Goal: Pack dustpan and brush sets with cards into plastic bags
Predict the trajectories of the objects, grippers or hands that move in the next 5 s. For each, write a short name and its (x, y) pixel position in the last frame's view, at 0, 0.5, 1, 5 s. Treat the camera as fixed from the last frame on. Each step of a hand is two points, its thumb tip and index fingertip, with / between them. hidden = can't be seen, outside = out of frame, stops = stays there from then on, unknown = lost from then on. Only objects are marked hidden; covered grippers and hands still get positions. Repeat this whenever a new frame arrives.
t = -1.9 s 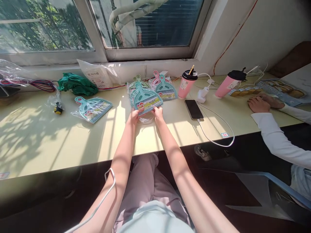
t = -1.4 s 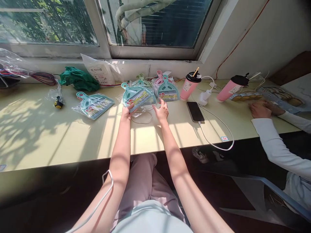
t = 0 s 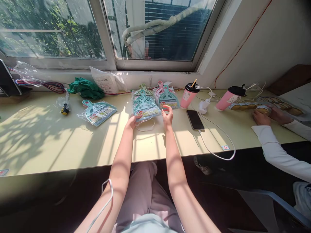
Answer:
bagged teal dustpan and brush set: (146, 109) (150, 114) (148, 111) (101, 116)
right hand: (161, 109)/(162, 107) (162, 111)/(162, 112) (156, 114)/(157, 116) (144, 109)/(138, 107)

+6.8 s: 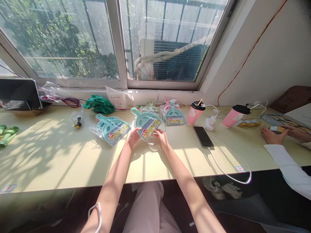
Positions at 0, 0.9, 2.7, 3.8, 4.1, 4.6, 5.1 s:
teal dustpan: (147, 124) (148, 127) (145, 124) (152, 130) (162, 142) (155, 136) (153, 136)
teal hand brush: (147, 123) (148, 127) (145, 124) (179, 134) (185, 152) (187, 150) (152, 134)
colorful printed card: (151, 129) (155, 132) (175, 131) (177, 135) (177, 135) (177, 135) hidden
clear plastic bag: (147, 124) (154, 128) (140, 129) stops
left hand: (142, 128)/(145, 128) (132, 121)/(139, 121) (137, 123)/(138, 122) (143, 123)/(145, 126) (157, 137)/(156, 133) (148, 132)/(149, 131) (151, 130)/(150, 127)
right hand: (155, 129)/(154, 130) (154, 129)/(157, 128) (176, 131)/(175, 128) (181, 122)/(179, 131) (191, 141)/(190, 142) (188, 140)/(189, 140) (157, 126)/(158, 128)

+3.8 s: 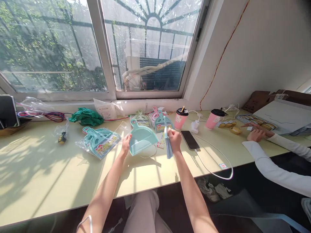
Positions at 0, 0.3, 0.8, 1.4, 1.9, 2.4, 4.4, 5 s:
teal dustpan: (142, 138) (152, 150) (145, 145) (143, 145) (145, 143) (144, 142) (142, 132) (142, 132)
teal hand brush: (167, 140) (175, 157) (176, 155) (142, 142) (145, 141) (144, 140) (142, 132) (142, 132)
colorful printed card: (160, 142) (160, 142) (160, 142) hidden hidden hidden (149, 138) (148, 139)
left hand: (133, 133)/(135, 135) (147, 146)/(146, 141) (138, 141)/(139, 140) (140, 138)/(140, 136) (141, 139)/(143, 136) (141, 139)/(141, 137) (142, 138)/(142, 134) (145, 142)/(143, 136)
right hand: (167, 128)/(166, 137) (179, 146)/(179, 147) (176, 145)/(177, 145) (147, 134)/(148, 136) (149, 135)/(149, 134) (148, 135)/(148, 135) stops

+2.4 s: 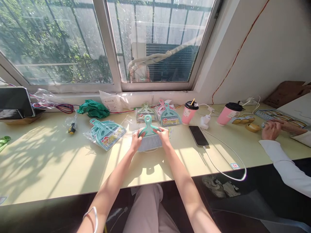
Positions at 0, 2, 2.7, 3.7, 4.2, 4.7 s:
teal dustpan: (149, 136) (147, 126) (147, 126) (154, 129) (157, 132) (151, 134)
teal hand brush: (149, 134) (147, 125) (147, 125) (154, 129) (157, 131) (150, 134)
colorful printed card: hidden (154, 132) (153, 133) (160, 133) (163, 133) (156, 135)
clear plastic bag: (130, 125) (130, 125) (130, 125) (133, 132) (133, 134) (127, 128)
left hand: (146, 133)/(147, 130) (147, 131)/(147, 127) (150, 136)/(149, 129) (140, 136)/(139, 130) (140, 137)/(137, 134) (132, 133)/(133, 133)
right hand: (153, 129)/(153, 129) (151, 130)/(152, 130) (153, 131)/(153, 130) (160, 132)/(161, 131) (162, 134)/(163, 132) (157, 135)/(157, 134)

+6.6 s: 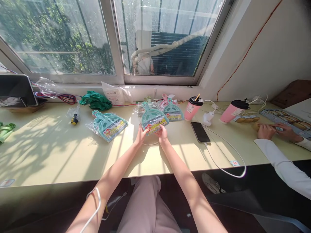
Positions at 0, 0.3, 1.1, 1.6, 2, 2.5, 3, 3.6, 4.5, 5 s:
teal dustpan: (154, 118) (156, 118) (147, 125) (156, 121) (155, 120) (145, 118) (147, 124) (149, 124) (153, 119) (150, 121)
teal hand brush: (153, 116) (156, 117) (146, 124) (155, 120) (154, 119) (145, 117) (147, 123) (149, 123) (153, 118) (150, 119)
colorful printed card: (156, 125) (159, 124) (151, 131) (159, 127) (158, 126) (147, 121) (148, 128) (151, 129) (153, 126) (150, 127)
clear plastic bag: (148, 113) (152, 114) (147, 125) (156, 121) (155, 121) (146, 120) (147, 125) (149, 125) (153, 120) (150, 122)
left hand: (151, 128)/(148, 120) (153, 128)/(149, 122) (142, 124)/(149, 123) (154, 131)/(156, 128) (155, 132)/(155, 128) (143, 128)/(143, 122) (140, 130)/(142, 125) (143, 133)/(144, 127) (145, 127)/(140, 118) unknown
right hand: (159, 123)/(157, 124) (162, 122)/(161, 122) (153, 126)/(153, 128) (161, 123)/(162, 125) (161, 123)/(161, 124) (166, 123)/(165, 116) (160, 123)/(160, 125) (160, 125)/(161, 123) (163, 125)/(164, 122) (160, 125)/(161, 122)

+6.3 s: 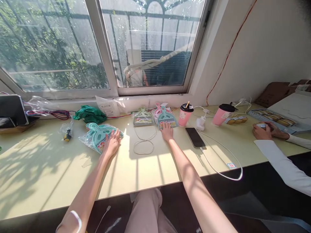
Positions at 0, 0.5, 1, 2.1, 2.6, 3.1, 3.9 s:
teal dustpan and brush set with card: (166, 119) (163, 136) (169, 151) (141, 126) (144, 127) (148, 128) (162, 121)
clear plastic bag: (166, 120) (163, 137) (169, 152) (141, 126) (144, 127) (147, 128) (130, 133)
left hand: (122, 140)/(124, 133) (108, 129)/(109, 128) (160, 144)/(156, 148) (134, 128)/(135, 125) unknown
right hand: (162, 129)/(163, 123) (164, 146)/(160, 140) (164, 162)/(159, 161) (147, 133)/(147, 132) (150, 133)/(149, 131) (150, 133)/(152, 133) (162, 130)/(163, 127)

